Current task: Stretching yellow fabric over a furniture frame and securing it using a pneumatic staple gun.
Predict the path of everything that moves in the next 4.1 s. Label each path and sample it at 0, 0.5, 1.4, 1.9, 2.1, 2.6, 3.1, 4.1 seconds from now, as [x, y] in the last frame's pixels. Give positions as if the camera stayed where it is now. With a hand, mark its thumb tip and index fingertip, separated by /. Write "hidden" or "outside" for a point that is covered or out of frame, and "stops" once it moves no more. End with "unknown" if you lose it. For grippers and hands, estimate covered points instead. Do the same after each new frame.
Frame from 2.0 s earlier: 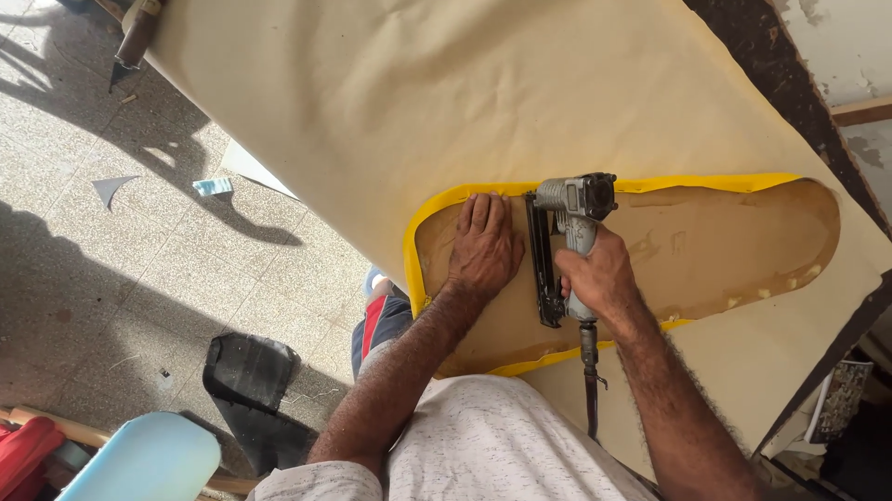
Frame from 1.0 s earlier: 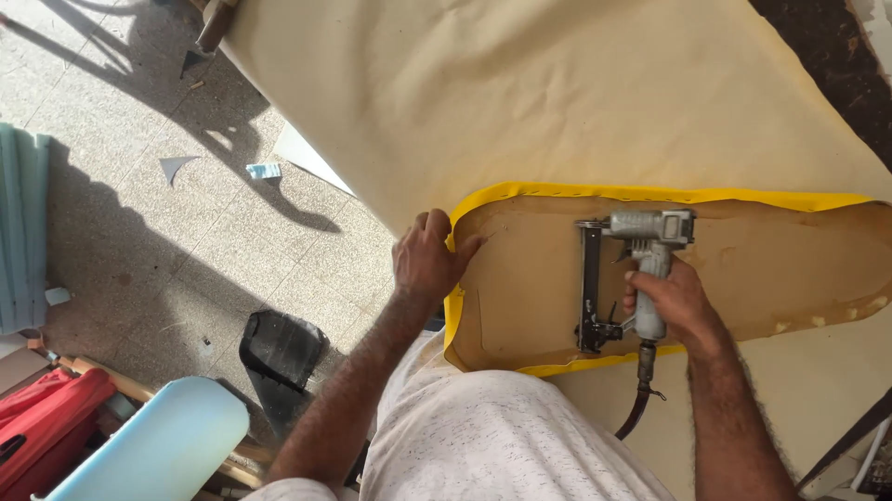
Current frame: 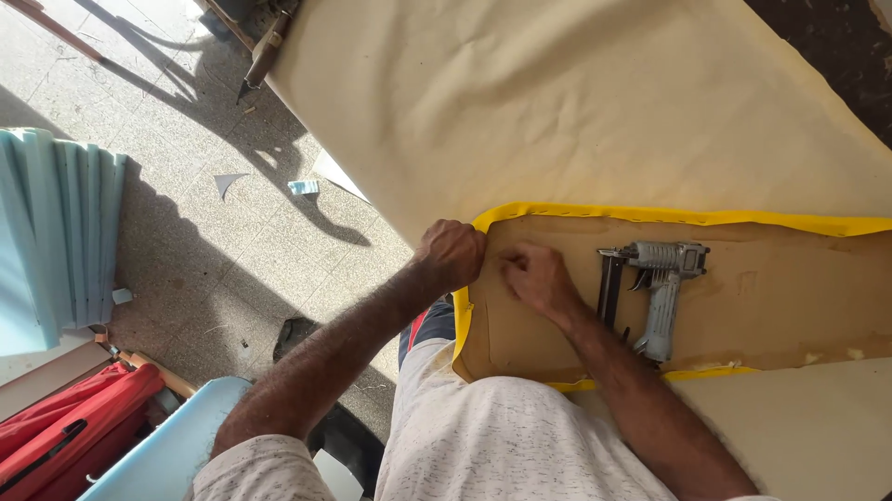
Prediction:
gray pneumatic staple gun: [656, 289] [623, 281] [515, 258] [605, 272] [608, 286] [608, 286] [608, 286] [516, 276]
left hand: [480, 249]/[468, 256] [483, 258]/[474, 254] [485, 284]/[469, 269] [477, 264]/[458, 275] [445, 241]/[446, 258] [450, 276]/[452, 253] [468, 281]/[458, 251] [484, 286]/[462, 247]
right hand: [501, 263]/[499, 264] [617, 317]/[619, 281] [543, 279]/[547, 272] [607, 289]/[643, 258] [497, 307]/[507, 303] [467, 271]/[478, 286] [590, 262]/[593, 251] [527, 282]/[546, 294]

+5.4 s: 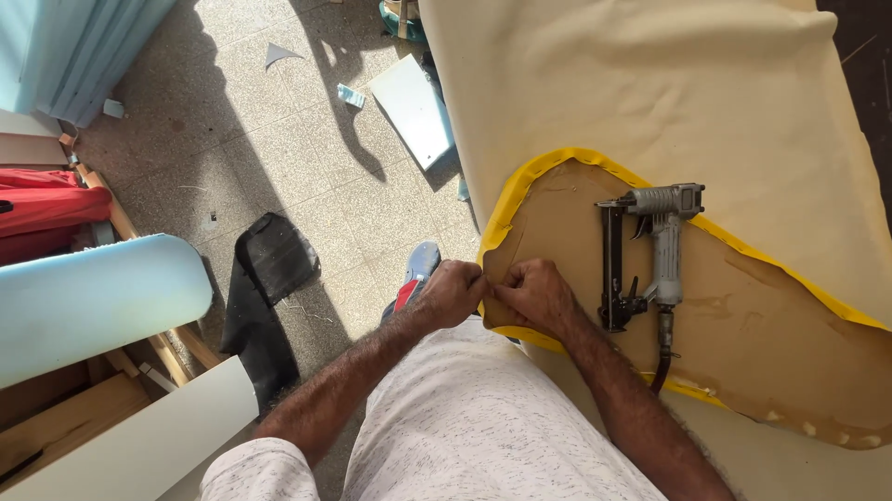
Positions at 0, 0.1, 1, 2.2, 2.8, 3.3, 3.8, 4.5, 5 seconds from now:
gray pneumatic staple gun: [658, 248] [658, 248] [617, 260] [635, 280] [635, 280] [635, 280] [560, 340] [473, 387] [483, 370]
long seat board with yellow fabric cover: [683, 313] [683, 313] [683, 313] [683, 313] [743, 301] [773, 319] stops
left hand: [488, 278]/[476, 296] [492, 279]/[479, 294] [534, 315]/[498, 294] [487, 282]/[490, 288] [485, 304]/[483, 303] [504, 300]/[493, 293] [506, 299]/[494, 292] [504, 303]/[505, 297] [521, 318]/[510, 308]
right hand: [498, 284]/[505, 293] [499, 285]/[504, 295] [593, 275]/[598, 272] [503, 324]/[516, 305] [485, 317]/[494, 322] [513, 301]/[513, 307] [531, 349]/[561, 341] [445, 392]/[450, 399] [459, 381]/[465, 379]

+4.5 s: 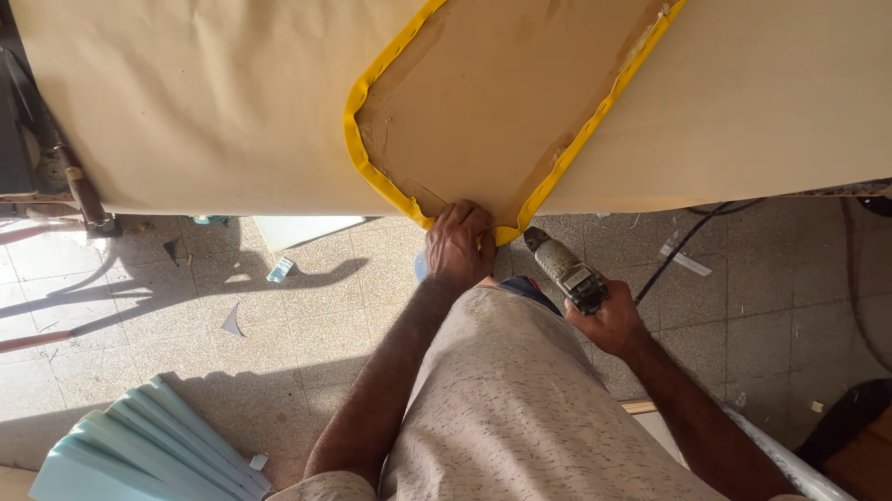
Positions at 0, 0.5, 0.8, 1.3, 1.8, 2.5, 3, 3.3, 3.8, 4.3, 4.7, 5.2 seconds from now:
gray pneumatic staple gun: [571, 276] [557, 264] [550, 258] [505, 305] [470, 288] [456, 282] [450, 287] [428, 264] [419, 260] [427, 290] [471, 315] [452, 340]
long seat board with yellow fabric cover: [544, 21] [544, 21] [544, 21] [544, 21] [544, 21] [544, 21] [544, 21] [544, 21] [544, 21] [544, 21] [547, 10] outside
left hand: [493, 228]/[487, 227] [513, 215]/[501, 222] [491, 203]/[494, 204] [482, 251]/[466, 246] [482, 231]/[468, 232] [451, 187]/[449, 191] [439, 219]/[426, 215] [443, 212]/[427, 205] [447, 164]/[448, 174] [358, 121]/[360, 110] [396, 169]/[408, 189] [319, 111]/[388, 90]
right hand: [567, 304]/[577, 300] [559, 290]/[559, 283] [556, 291]/[558, 283] [495, 339]/[500, 311] [449, 320]/[461, 291] [429, 305]/[436, 315] [419, 295]/[425, 302] [410, 291]/[416, 278] [403, 290]/[408, 288] [414, 315]/[441, 282] [451, 335]/[478, 311] [434, 335]/[468, 309]

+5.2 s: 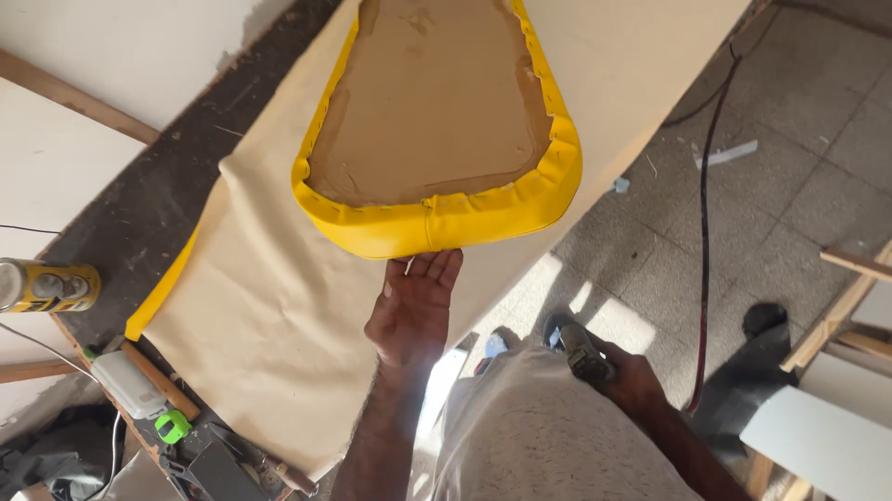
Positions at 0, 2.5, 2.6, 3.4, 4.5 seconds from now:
gray pneumatic staple gun: [583, 354] [624, 13] stops
long seat board with yellow fabric cover: [435, 49] hidden [437, 112] [361, 157] [387, 161]
right hand: [579, 373]/[585, 334] outside outside [594, 151]/[614, 154] [640, 170]/[651, 167]

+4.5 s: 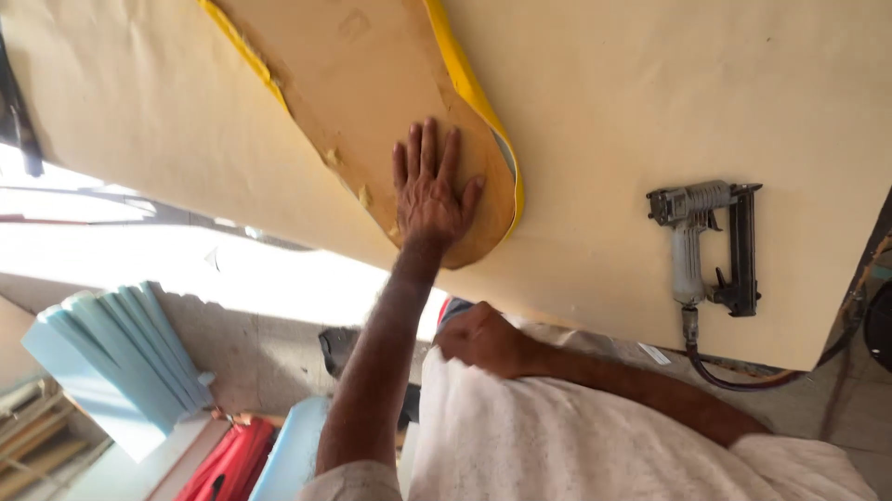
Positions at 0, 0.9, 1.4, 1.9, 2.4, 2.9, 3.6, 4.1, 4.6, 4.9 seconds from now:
long seat board with yellow fabric cover: [341, 35] [338, 8] [338, 8] [338, 8] [326, 1] [290, 3] outside [277, 3] [273, 5] [272, 15]
left hand: [482, 179]/[456, 129] [366, 200]/[370, 208] [330, 160]/[336, 163] [386, 230]/[388, 229] [369, 230]/[377, 233] [297, 224]/[312, 219] [308, 222]/[324, 216] [289, 210]/[316, 227] [298, 207]/[321, 224] [325, 219]/[329, 228]
right hand: [443, 345]/[447, 356] [424, 273]/[431, 281] [408, 258]/[414, 263] [362, 228]/[335, 184] [343, 240]/[359, 226] [291, 236]/[301, 220] [309, 222]/[319, 213] [272, 191]/[294, 175] [253, 194]/[274, 181] [252, 186]/[235, 197]

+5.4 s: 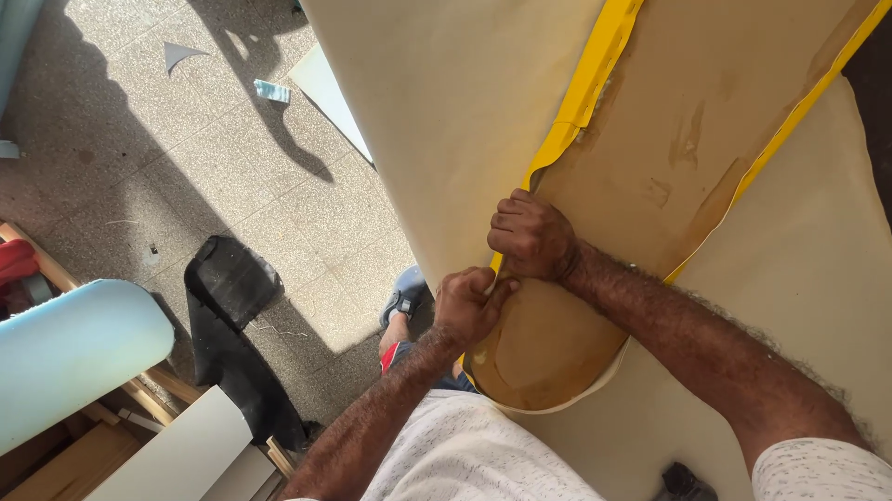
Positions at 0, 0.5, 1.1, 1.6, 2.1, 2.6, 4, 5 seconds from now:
gray pneumatic staple gun: [684, 486] [684, 486] [684, 486] outside outside [591, 314] [684, 443] [684, 443]
long seat board with yellow fabric cover: [680, 139] [677, 144] [691, 153] [678, 173] stops
left hand: [516, 282]/[481, 300] [507, 300]/[502, 276] [526, 319]/[508, 284] [524, 321]/[505, 289] [529, 323]/[511, 290] [529, 318]/[510, 288] [522, 324]/[521, 306] [461, 345]/[451, 369]
right hand: [499, 234]/[505, 246] [500, 237]/[507, 252] [501, 236]/[511, 251] outside outside [589, 350]/[606, 352] [642, 439]/[646, 436] [485, 354]/[508, 382]

